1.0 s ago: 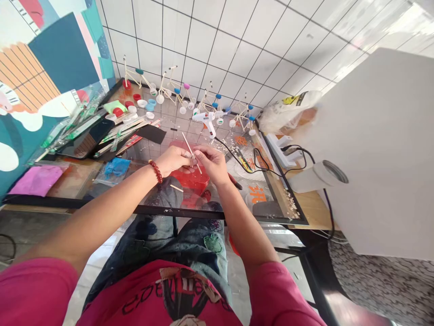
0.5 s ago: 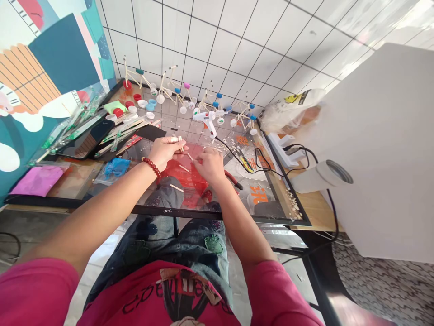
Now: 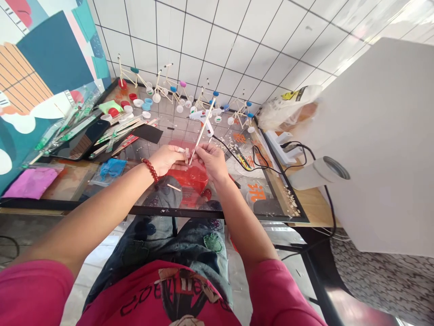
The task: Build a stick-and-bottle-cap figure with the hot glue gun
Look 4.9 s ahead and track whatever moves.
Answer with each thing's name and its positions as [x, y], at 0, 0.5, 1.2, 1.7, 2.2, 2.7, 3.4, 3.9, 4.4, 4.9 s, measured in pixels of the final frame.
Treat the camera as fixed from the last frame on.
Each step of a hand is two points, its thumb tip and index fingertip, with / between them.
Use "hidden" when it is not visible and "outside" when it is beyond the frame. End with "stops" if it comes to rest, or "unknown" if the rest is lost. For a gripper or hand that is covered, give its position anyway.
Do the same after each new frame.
long wooden stick: [201, 132] [200, 128] [189, 120] [191, 120] [195, 126] [201, 135] [212, 134] [205, 132] [196, 128] [189, 125]
red-handled cutting pliers: [235, 182] [235, 182] [207, 164] [218, 164] [199, 159] [194, 161] [200, 161] [191, 156] [185, 156] [187, 157]
left hand: [197, 155]/[191, 157] [199, 158]/[194, 159] [192, 151]/[188, 152] [194, 151]/[189, 152] [197, 158]/[189, 160] [196, 162]/[192, 164] [194, 164]/[192, 168] [191, 150]/[189, 160] unknown
right hand: [193, 145]/[195, 150] [193, 146]/[194, 150] [208, 173]/[213, 170] [216, 173]/[224, 177] [213, 178]/[201, 173] [212, 180]/[200, 175] [210, 175]/[211, 176] [205, 175]/[203, 173] [193, 173]/[190, 170] [188, 168]/[194, 169]

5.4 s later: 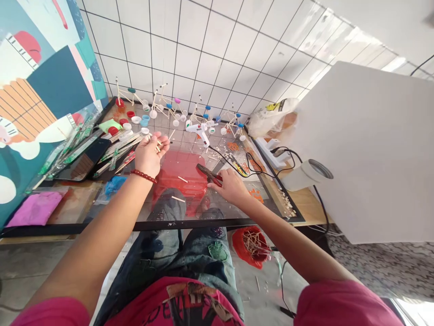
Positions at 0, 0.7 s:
right hand: [209, 184]/[220, 180] [168, 150]/[167, 151]

